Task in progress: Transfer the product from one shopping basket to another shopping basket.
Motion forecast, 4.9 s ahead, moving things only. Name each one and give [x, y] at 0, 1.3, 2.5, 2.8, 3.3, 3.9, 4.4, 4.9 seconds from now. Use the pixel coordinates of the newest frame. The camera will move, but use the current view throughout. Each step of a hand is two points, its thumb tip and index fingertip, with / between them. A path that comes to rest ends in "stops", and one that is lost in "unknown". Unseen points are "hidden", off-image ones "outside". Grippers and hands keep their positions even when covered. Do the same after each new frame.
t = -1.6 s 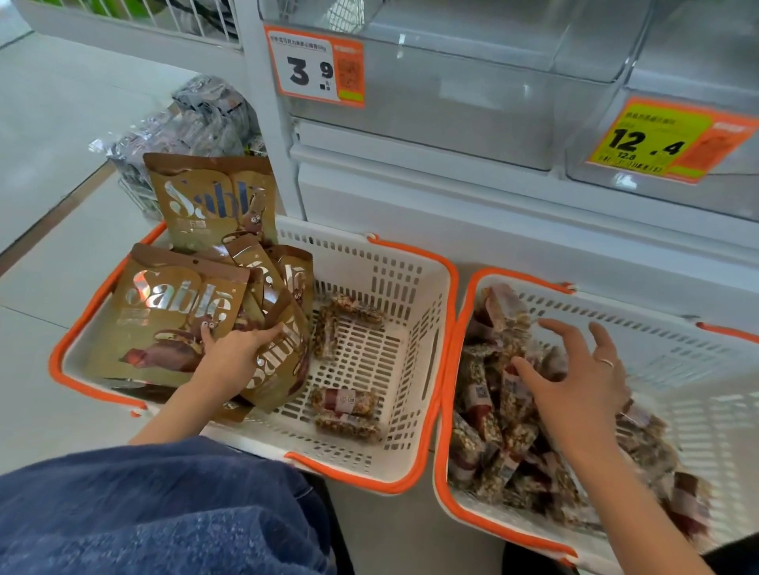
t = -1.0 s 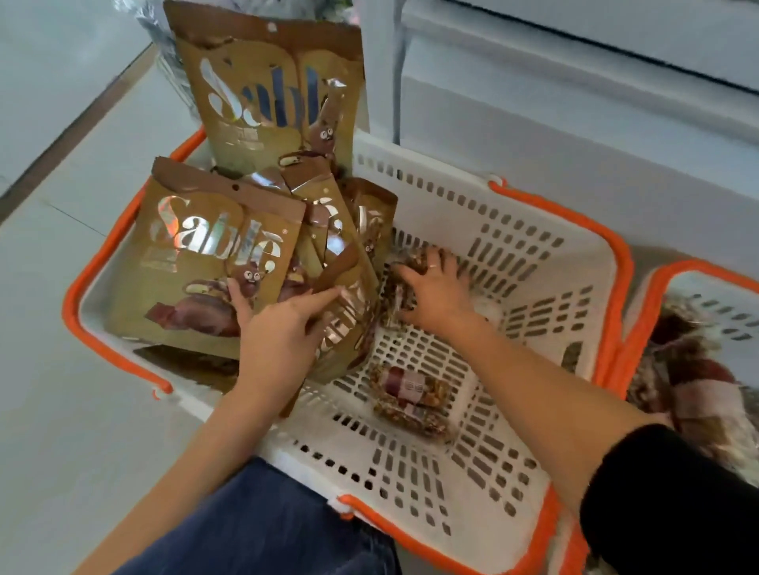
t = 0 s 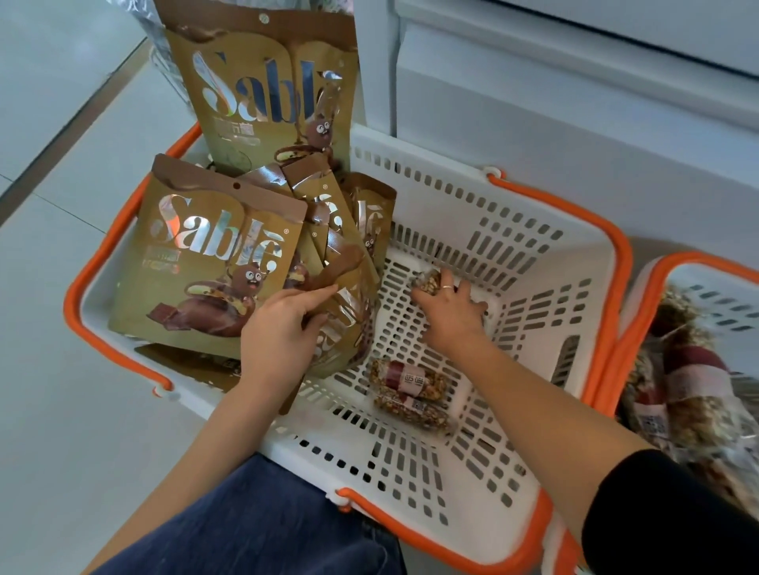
pile of wrapped nut bars: [694, 397] [694, 397] outside outside [731, 488] [731, 500] outside outside
pair of brown Sablé pouches: [208, 258] [219, 261] [316, 302] stops
brown Sablé pouch: [342, 318] [345, 320] [432, 410] stops
left hand: [324, 311]/[332, 279] [329, 314]/[337, 283] outside [675, 528]/[667, 414] outside [585, 533]/[574, 491] [703, 568]/[735, 538] [664, 546]/[683, 538]
right hand: [433, 329]/[413, 288] [418, 424]/[410, 353] outside [681, 556]/[708, 449] outside [755, 559]/[753, 489] outside [716, 521]/[698, 473]

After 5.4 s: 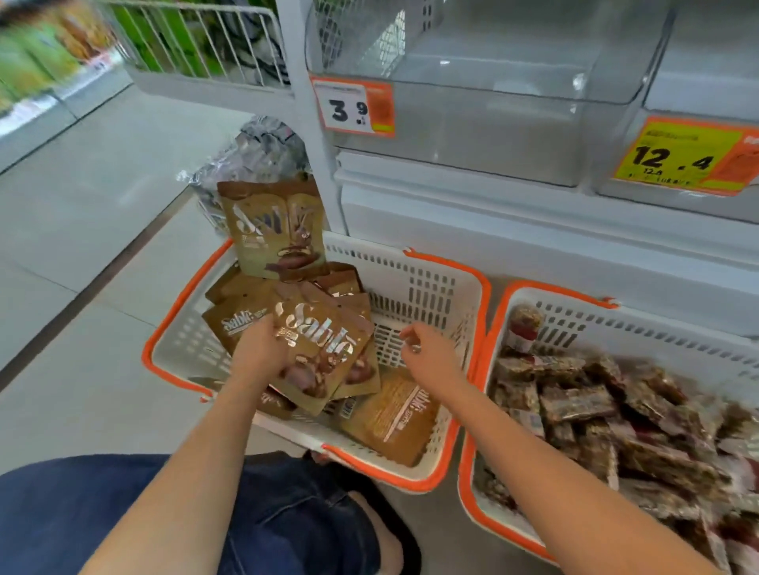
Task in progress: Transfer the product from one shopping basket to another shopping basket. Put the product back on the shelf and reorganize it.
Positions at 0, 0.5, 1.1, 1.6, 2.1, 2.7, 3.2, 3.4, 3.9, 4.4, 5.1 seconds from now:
pair of brown Sablé pouches: [318, 346] [324, 354] [373, 322] [484, 269] [637, 238] [605, 229] [505, 48] outside [452, 30] [455, 12] [440, 31]
left hand: [277, 338]/[281, 328] [283, 308]/[279, 312] [317, 270]/[323, 279] [390, 144]/[400, 160] [616, 76]/[660, 96] [569, 102]/[579, 166] outside outside outside outside [366, 24]/outside
right hand: [402, 344]/[398, 333] [355, 329]/[375, 326] [426, 273]/[422, 299] [670, 154]/[599, 173] outside outside/[752, 92] outside outside outside outside outside

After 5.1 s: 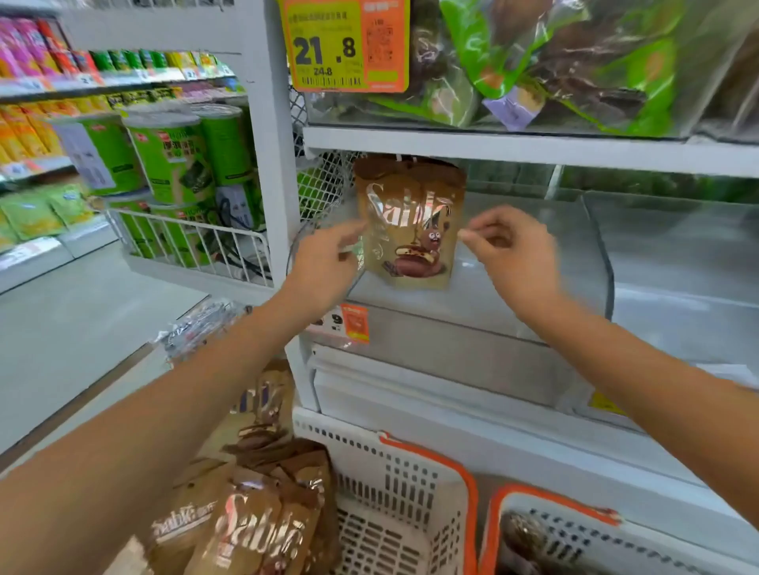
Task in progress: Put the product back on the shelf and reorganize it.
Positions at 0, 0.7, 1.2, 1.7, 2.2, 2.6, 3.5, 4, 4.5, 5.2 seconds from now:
brown Sablé pouch: outside outside outside outside outside outside outside outside outside [433, 500]
brown Sablé pouch: [255, 528] [255, 528] [257, 545] [267, 555] [270, 553] [270, 559] [273, 557] [256, 565] [263, 510] [427, 482]
left hand: [345, 253]/[365, 220] outside/[200, 558] [217, 560]/[190, 554] [262, 534]/[257, 538] [264, 516]/[259, 516] [263, 517]/[264, 521] [278, 525]/[268, 536] [255, 526]/[253, 510] [259, 471]/[265, 455] [372, 418]/[386, 424]
right hand: [458, 232]/[468, 228] outside outside outside/[365, 567] outside outside outside outside [370, 523]/[375, 528] [555, 377]/[613, 378]

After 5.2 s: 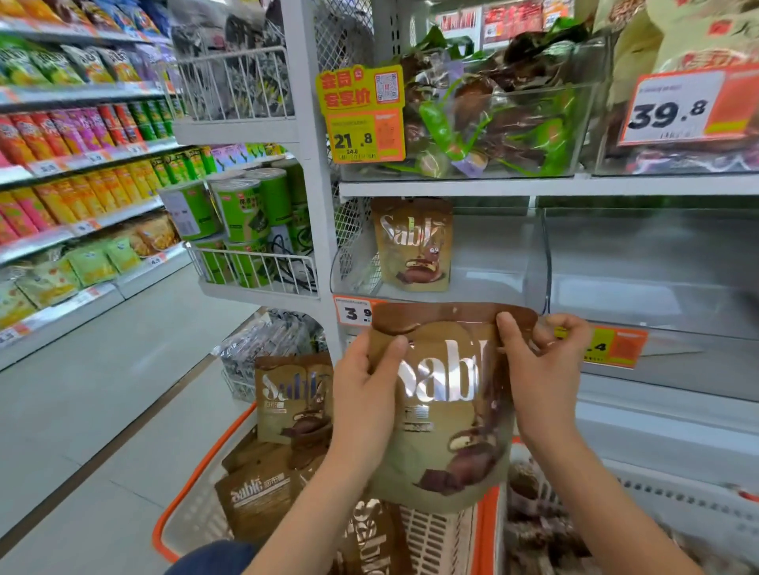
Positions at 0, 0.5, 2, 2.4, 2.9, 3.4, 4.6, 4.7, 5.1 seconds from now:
brown Sablé pouch: [441, 405] [414, 217] [407, 258] [410, 278] [410, 278] [410, 278] [410, 278] [410, 278] hidden
brown Sablé pouch: [436, 397] [417, 212] [409, 251] hidden hidden hidden hidden hidden hidden
brown Sablé pouch: [377, 536] [377, 536] [377, 536] [377, 536] [357, 542] [341, 514] [404, 383] [412, 324] [387, 220]
brown Sablé pouch: hidden [333, 458] [333, 458] [333, 458] [331, 470] [302, 494] [402, 378] [410, 319] [385, 217]
left hand: [400, 338]/[408, 343] [371, 262]/[361, 232] [351, 258]/[355, 268] [313, 451]/[311, 447] [301, 467]/[291, 455] [331, 465]/[334, 460] [345, 330]/[353, 338] [340, 311]/[342, 300] [372, 304]/[359, 270]
right hand: [502, 316]/[537, 316] [446, 154]/[453, 183] [436, 258]/[464, 241] [410, 446]/[409, 424] [394, 517]/[407, 497] [357, 477]/[354, 476] [454, 304]/[441, 324] [458, 250]/[453, 276] [423, 161]/[417, 182]

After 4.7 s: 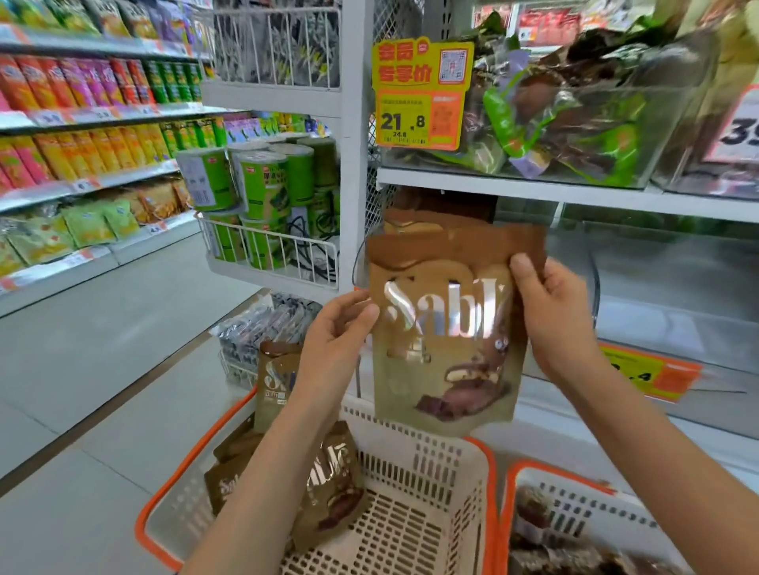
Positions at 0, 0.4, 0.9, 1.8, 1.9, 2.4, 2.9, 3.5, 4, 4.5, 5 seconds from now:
brown Sablé pouch: [451, 330] [427, 212] [413, 231] [419, 270] stops
brown Sablé pouch: [453, 325] [430, 210] [415, 228] [421, 264] [419, 265] hidden hidden hidden hidden hidden hidden
brown Sablé pouch: [280, 382] [280, 382] [280, 382] [280, 382] [280, 382] [280, 382] [280, 382] [275, 382] [260, 417] [400, 378] [585, 380]
brown Sablé pouch: [330, 486] [330, 486] [330, 486] [330, 486] [330, 486] [330, 486] [330, 486] [319, 481] [322, 492] [418, 378] [567, 385]
left hand: [374, 308]/[376, 295] [402, 302]/[390, 264] [408, 298]/[390, 272] [391, 328]/[383, 280] [383, 338]/[380, 292] [275, 441]/[276, 432] [253, 430]/[244, 421] [251, 372]/[254, 373] [230, 397]/[235, 395] [357, 344]/[372, 322] [529, 289]/[519, 313]
right hand: [513, 255]/[506, 283] [480, 153]/[471, 175] [461, 185]/[452, 195] [441, 275]/[468, 261] [450, 276]/[480, 257] [362, 477]/[376, 451] [323, 436]/[334, 407] [342, 424]/[334, 417] [331, 457]/[328, 458] [444, 310]/[440, 307] [606, 303]/[623, 269]

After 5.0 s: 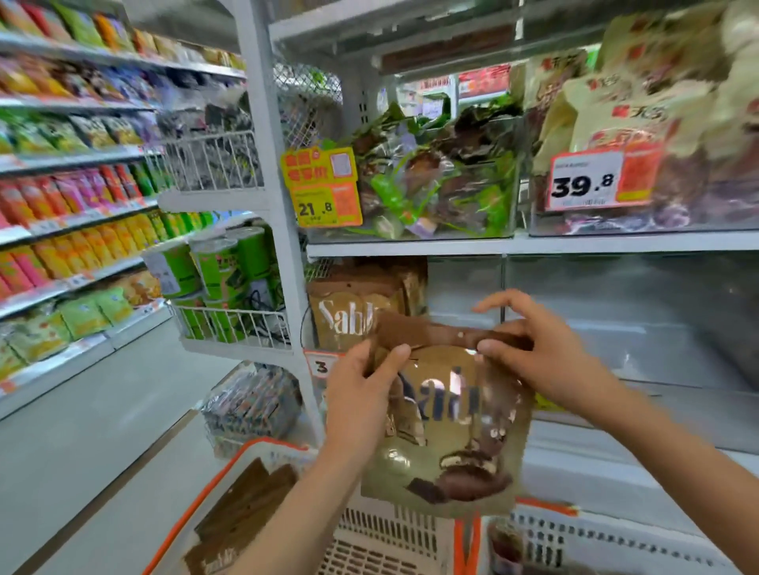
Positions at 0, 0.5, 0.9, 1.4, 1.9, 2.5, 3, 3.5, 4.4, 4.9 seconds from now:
brown Sablé pouch: [448, 415] [477, 373] [443, 284] [446, 323] [456, 297] [456, 298] [455, 301] [445, 301] stops
brown Sablé pouch: [451, 418] [476, 378] [444, 287] [447, 326] [456, 299] [456, 300] [455, 302] [445, 303] stops
left hand: [405, 341]/[406, 361] [431, 347]/[432, 339] [388, 268]/[382, 282] [409, 306]/[400, 316] [418, 274]/[419, 284] [418, 284]/[405, 252] [427, 305]/[418, 258] [350, 335]/[361, 336] [289, 372]/[296, 347] [225, 529]/[240, 511]
right hand: [474, 343]/[474, 315] [518, 333]/[512, 341] [492, 246]/[487, 251] [476, 301]/[490, 306] [486, 263]/[492, 258] [479, 272]/[490, 254] [480, 288]/[494, 253] [423, 328]/[423, 313] [407, 342]/[404, 329] outside/[380, 570]

